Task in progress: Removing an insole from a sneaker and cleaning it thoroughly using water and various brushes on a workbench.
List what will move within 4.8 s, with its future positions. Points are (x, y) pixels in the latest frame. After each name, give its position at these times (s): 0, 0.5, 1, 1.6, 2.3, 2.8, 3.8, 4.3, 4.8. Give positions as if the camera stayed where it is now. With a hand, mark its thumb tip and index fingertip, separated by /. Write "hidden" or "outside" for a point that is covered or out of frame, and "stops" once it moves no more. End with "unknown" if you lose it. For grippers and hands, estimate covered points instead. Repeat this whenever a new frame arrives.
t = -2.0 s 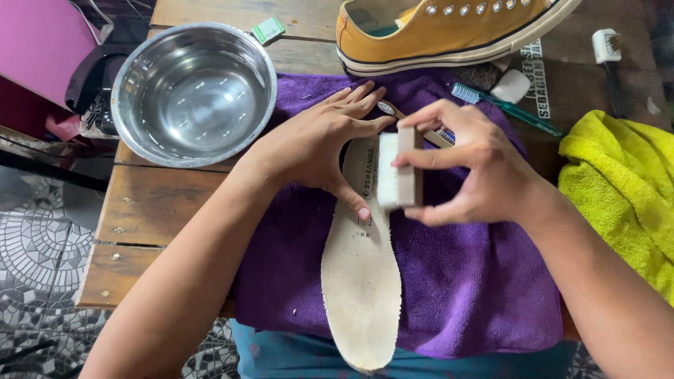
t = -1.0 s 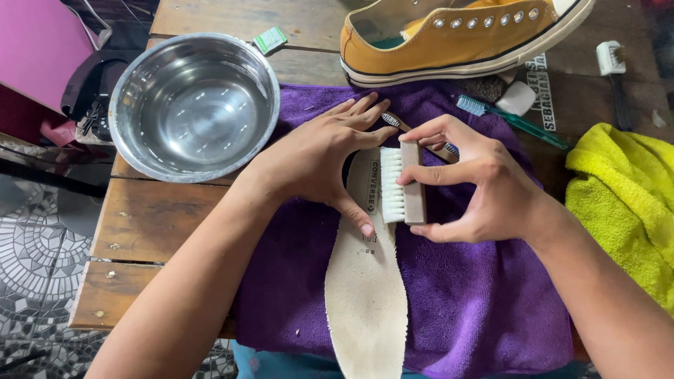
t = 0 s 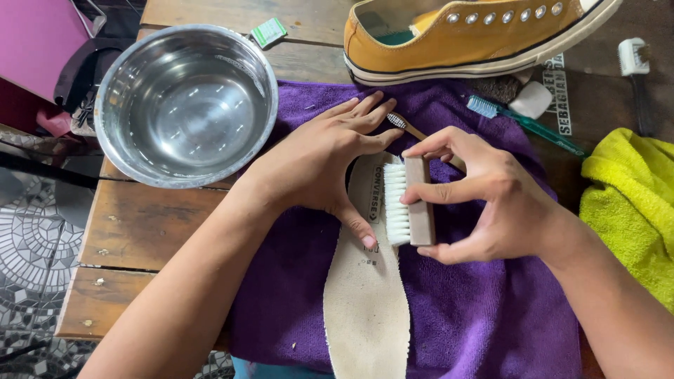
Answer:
wooden block brush with white bristles: (410, 202) (409, 189) (409, 193) (404, 207) (403, 198) (440, 238) (411, 225) (410, 235) (413, 214)
right hand: (415, 245)/(402, 197) (414, 241)/(401, 192) (413, 236)/(403, 190) (412, 248)/(394, 201) (414, 255)/(392, 203) (462, 289)/(429, 235) (422, 270)/(398, 226) (421, 282)/(396, 236) (424, 267)/(399, 219)

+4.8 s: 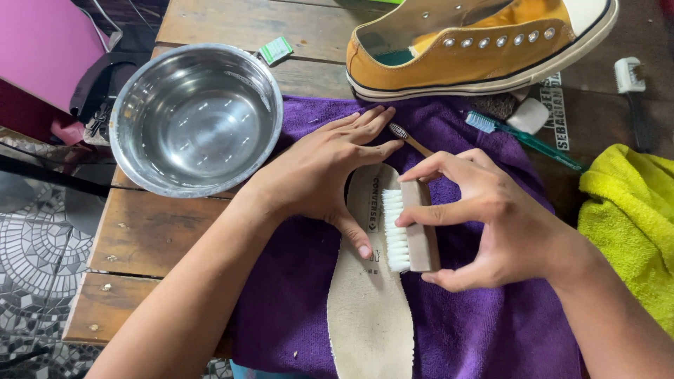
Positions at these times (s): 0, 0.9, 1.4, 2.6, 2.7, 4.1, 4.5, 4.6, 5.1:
wooden block brush with white bristles: (411, 226) (419, 229) (414, 220) (401, 210) (405, 207) (412, 228) (411, 231) (412, 229) (407, 224)
left hand: (363, 264)/(404, 142) (442, 105)/(456, 81) (373, 170)/(410, 134) (379, 168)/(410, 133) (379, 167)/(403, 129) unknown
right hand: (422, 278)/(397, 231) (427, 281)/(405, 231) (422, 272)/(406, 213) (409, 255)/(393, 204) (410, 255)/(394, 207) (422, 279)/(402, 227) (423, 283)/(401, 230) (422, 285)/(402, 233) (416, 271)/(398, 219)

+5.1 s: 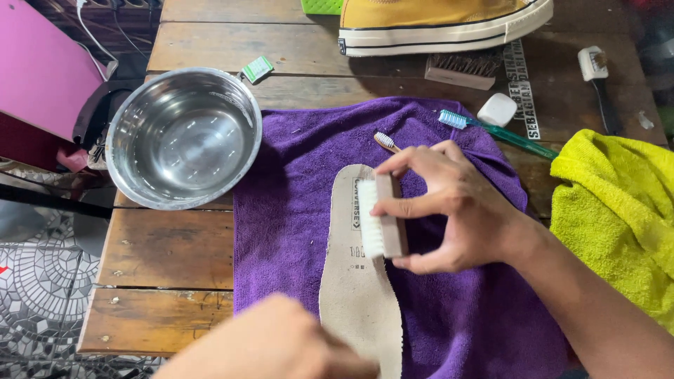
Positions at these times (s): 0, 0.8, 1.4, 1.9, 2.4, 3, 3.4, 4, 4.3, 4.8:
wooden block brush with white bristles: (382, 216) (382, 225) (432, 133) (361, 142) (193, 134) (205, 142) (217, 126) (230, 129) (233, 129) (281, 83)
beige Converse insole: (359, 272) (361, 272) (388, 252) (383, 252) (393, 249) (393, 248) (396, 245) (388, 245) stops
right hand: (394, 259)/(372, 212) (395, 267)/(371, 222) (429, 178)/(437, 111) (370, 194)/(378, 107) (195, 169)/(175, 114) (203, 176)/(194, 124) (221, 164)/(199, 105) (245, 167)/(211, 113) (249, 167)/(214, 112) (294, 100)/(291, 58)

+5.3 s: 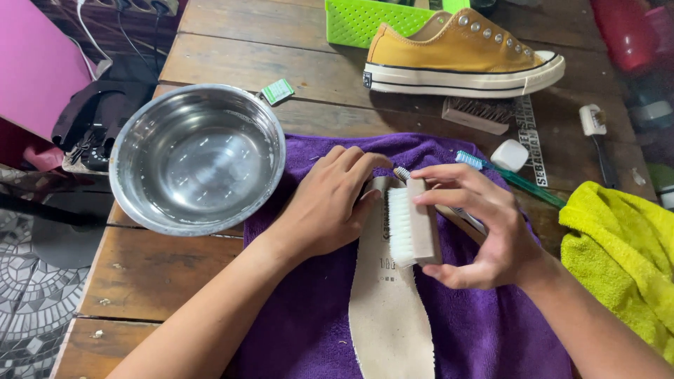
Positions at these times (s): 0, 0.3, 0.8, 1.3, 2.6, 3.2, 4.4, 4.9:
wooden block brush with white bristles: (414, 222) (411, 216) (413, 226) (411, 226) (413, 240) (414, 225) (408, 220) (407, 253)
right hand: (424, 265)/(419, 203) (414, 253)/(411, 201) (415, 268)/(406, 212) (414, 268)/(405, 214) (416, 282)/(406, 226) (415, 269)/(407, 216) (411, 264)/(401, 212) (410, 294)/(398, 236)

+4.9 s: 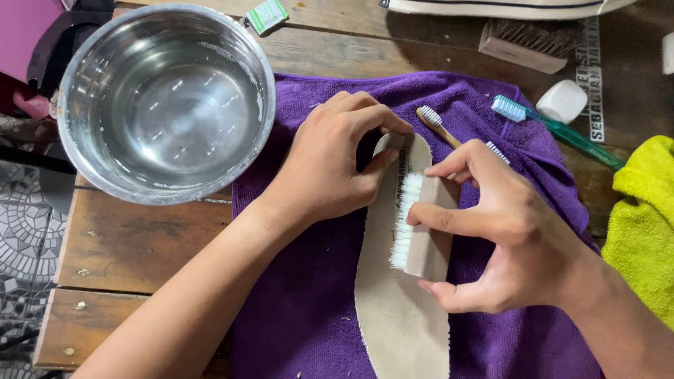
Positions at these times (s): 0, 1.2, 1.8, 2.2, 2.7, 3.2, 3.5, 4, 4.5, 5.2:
wooden block brush with white bristles: (424, 225) (444, 169) (439, 228) (427, 192) (430, 186) (435, 217) (432, 225) (436, 202) (435, 228) (436, 237)
beige Converse insole: (400, 259) (404, 263) (401, 274) stops
left hand: (395, 151)/(409, 135) (392, 153)/(411, 133) (396, 170)/(413, 154) (396, 170)/(408, 154) stops
right hand: (424, 271)/(415, 205) (445, 208)/(449, 139) (453, 286)/(439, 190) (418, 239)/(422, 167) (409, 243)/(416, 147) (420, 273)/(433, 160) (411, 279)/(436, 164) (418, 271)/(426, 164) (419, 280)/(427, 184) (416, 288)/(430, 197)

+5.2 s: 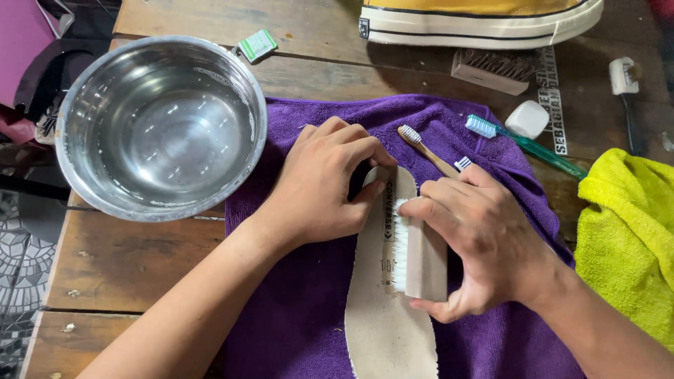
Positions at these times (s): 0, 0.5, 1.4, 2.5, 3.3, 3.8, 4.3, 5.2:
wooden block brush with white bristles: (420, 248) (423, 226) (458, 165) (190, 118) (194, 107) (231, 119) (350, 34) (487, 272)
left hand: (376, 187)/(388, 172) (376, 187)/(385, 173) (378, 184)/(387, 170) (378, 180)/(378, 174) (374, 168)/(367, 163) (367, 174)/(371, 165) (373, 158)/(394, 154) (395, 172)/(401, 132)
right hand: (404, 298)/(413, 210) (410, 279)/(409, 198) (463, 217)/(454, 102) (198, 167)/(164, 74) (177, 155)/(181, 53) (209, 169)/(229, 60) (402, 9)/(352, 5) (483, 328)/(479, 226)

